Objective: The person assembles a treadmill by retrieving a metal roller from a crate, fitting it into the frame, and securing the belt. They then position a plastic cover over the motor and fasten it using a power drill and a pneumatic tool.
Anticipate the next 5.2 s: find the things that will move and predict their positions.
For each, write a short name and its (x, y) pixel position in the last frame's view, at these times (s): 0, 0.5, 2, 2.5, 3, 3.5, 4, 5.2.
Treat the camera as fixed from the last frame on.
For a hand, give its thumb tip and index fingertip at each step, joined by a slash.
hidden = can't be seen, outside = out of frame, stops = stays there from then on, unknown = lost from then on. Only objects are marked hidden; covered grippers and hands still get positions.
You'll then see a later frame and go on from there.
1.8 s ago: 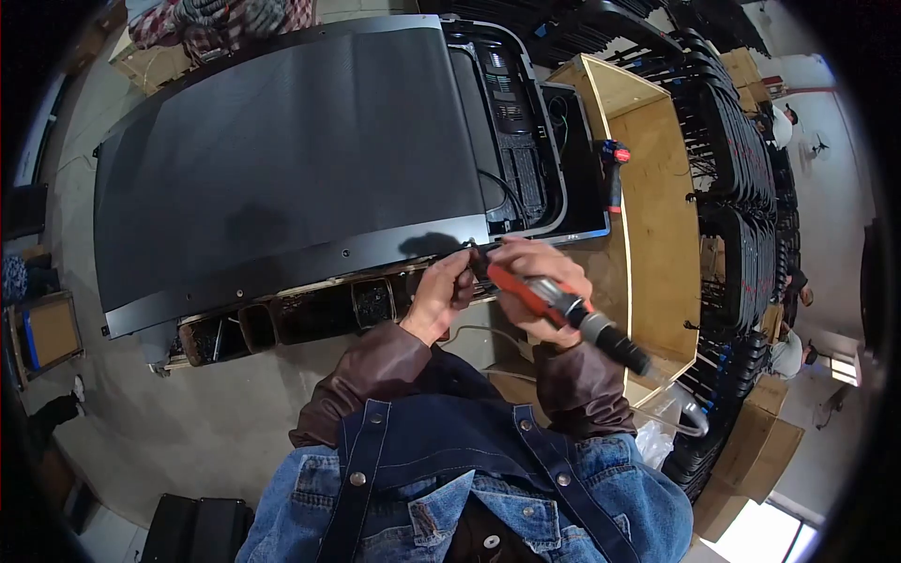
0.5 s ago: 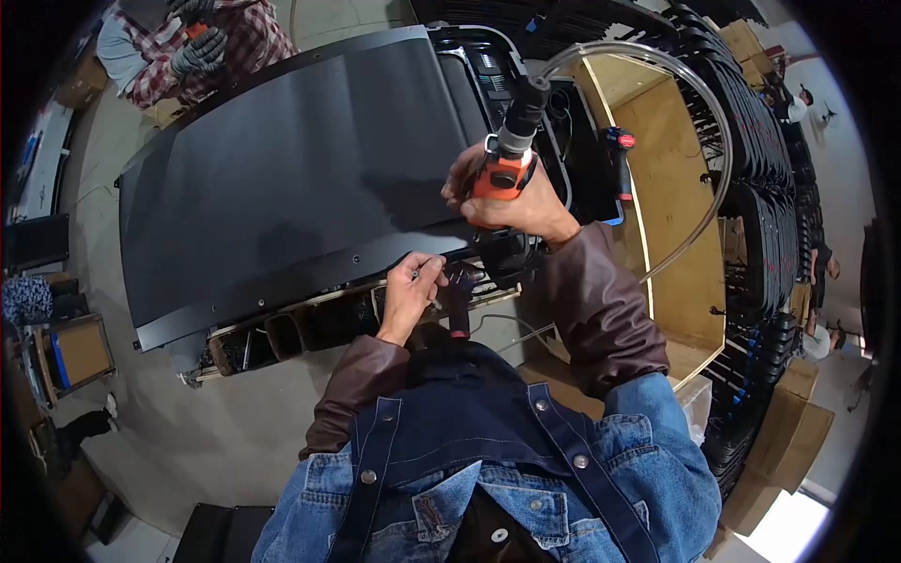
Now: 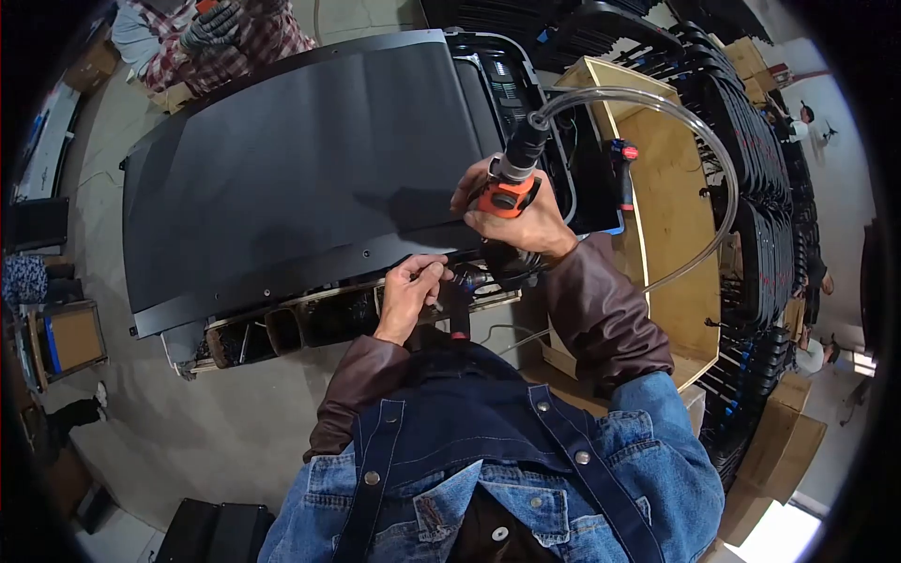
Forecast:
orange pneumatic screwdriver: (510, 187) (510, 189) (498, 207) (525, 211) (432, 229) (207, 291) (174, 282) (208, 260)
left hand: (438, 264)/(444, 260) (439, 276)/(445, 270) (422, 290)/(427, 282) (396, 290)/(406, 283) (341, 305)/(342, 295) (261, 292)/(272, 294) (263, 338)/(280, 342) (242, 352)/(248, 346)
right hand: (473, 217)/(467, 189) (471, 214)/(466, 189) (469, 236)/(460, 211) (520, 203)/(508, 163) (421, 202)/(427, 181) (198, 308)/(189, 273) (184, 321)/(167, 304) (196, 281)/(185, 244)

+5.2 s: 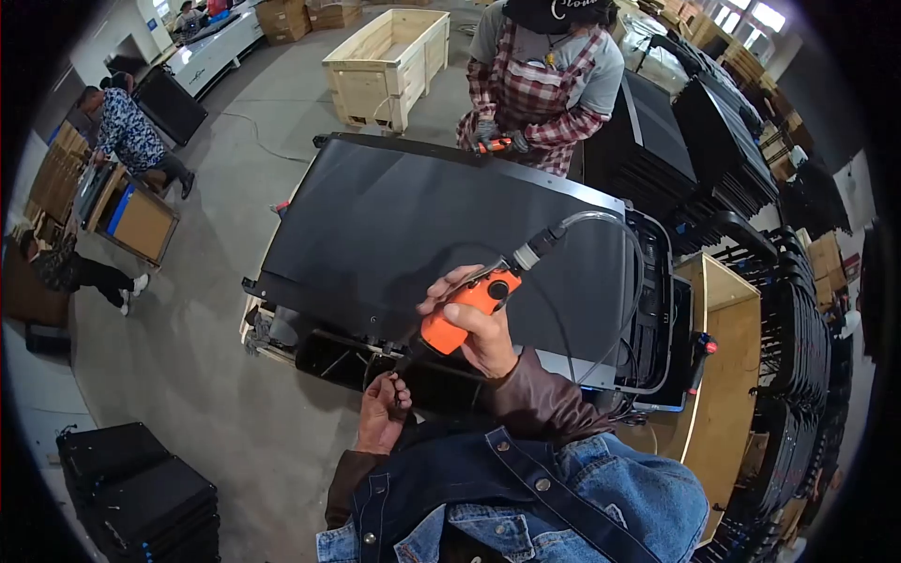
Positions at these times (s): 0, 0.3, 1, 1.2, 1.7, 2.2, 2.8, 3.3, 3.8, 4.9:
orange pneumatic screwdriver: (472, 305) (463, 311) (317, 283) (287, 263) (219, 256) (210, 247) (210, 245) (211, 234) (218, 250) (587, 297)
left hand: (385, 378)/(393, 376) (375, 369)/(386, 369) (291, 326)/(302, 330) (278, 312)/(287, 313) (259, 290)/(268, 296) (284, 334)/(297, 339) (277, 333)/(290, 334) (270, 337)/(286, 336) (269, 348)/(281, 343) (455, 328)/(462, 325)
right hand: (450, 312)/(451, 279) (453, 307)/(458, 280) (306, 266)/(323, 251) (273, 252)/(291, 233) (209, 270)/(212, 246) (203, 266)/(201, 250) (200, 266)/(200, 244) (203, 249)/(204, 238) (210, 272)/(208, 260) (576, 287)/(586, 267)

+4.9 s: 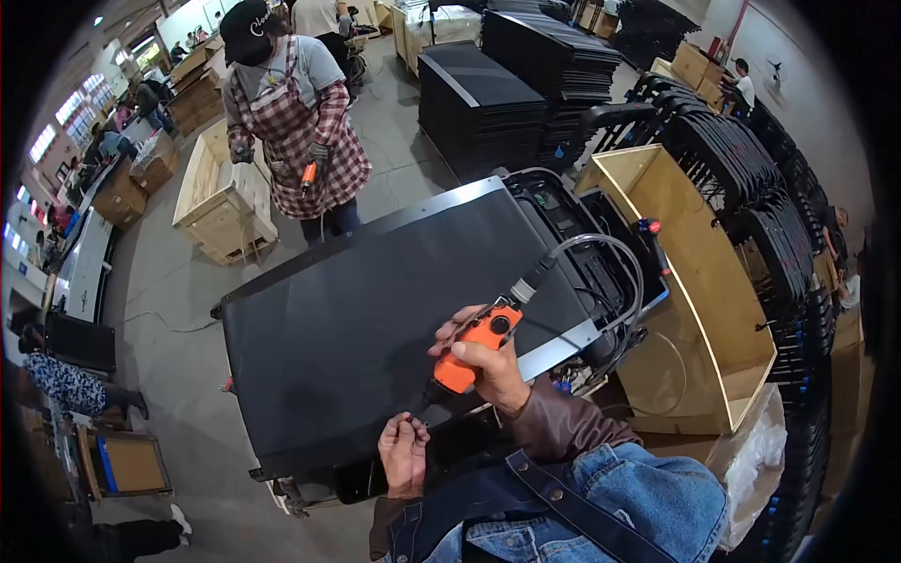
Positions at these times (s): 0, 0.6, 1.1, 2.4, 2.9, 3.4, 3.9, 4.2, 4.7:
orange pneumatic screwdriver: (477, 345) (553, 194) (473, 112) (444, 113) (450, 119) (455, 116) (431, 125) (421, 128) (514, 215)
left hand: (403, 423)/(407, 415) (485, 252)/(489, 253) (450, 181)/(455, 175) (467, 109)/(434, 107) (471, 118)/(439, 115) (475, 114)/(451, 111) (444, 116)/(426, 119) (434, 118)/(411, 124) (362, 404)/(370, 424)
right hand: (460, 347)/(460, 317) (539, 183)/(545, 169) (446, 119)/(453, 102) (417, 129)/(426, 116) (421, 137)/(434, 126) (424, 130)/(437, 122) (406, 141)/(415, 131) (401, 149)/(407, 139) (494, 210)/(506, 180)

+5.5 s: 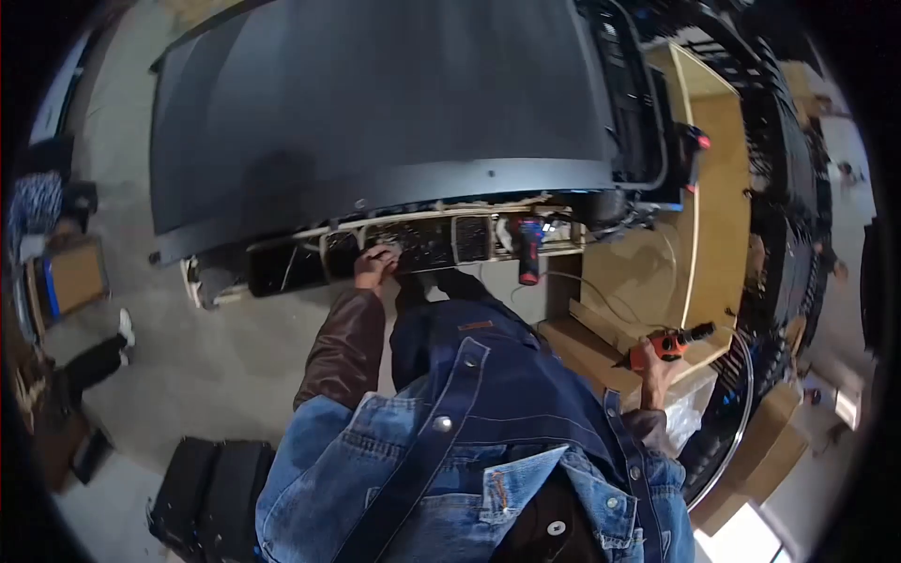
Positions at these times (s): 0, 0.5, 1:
orange pneumatic screwdriver: (659, 348) (721, 259) (673, 219)
left hand: (388, 252)/(388, 244) (500, 231)/(491, 227) (568, 168)/(554, 162)
right hand: (645, 340)/(661, 337) (712, 253)/(716, 255) (662, 215)/(673, 212)

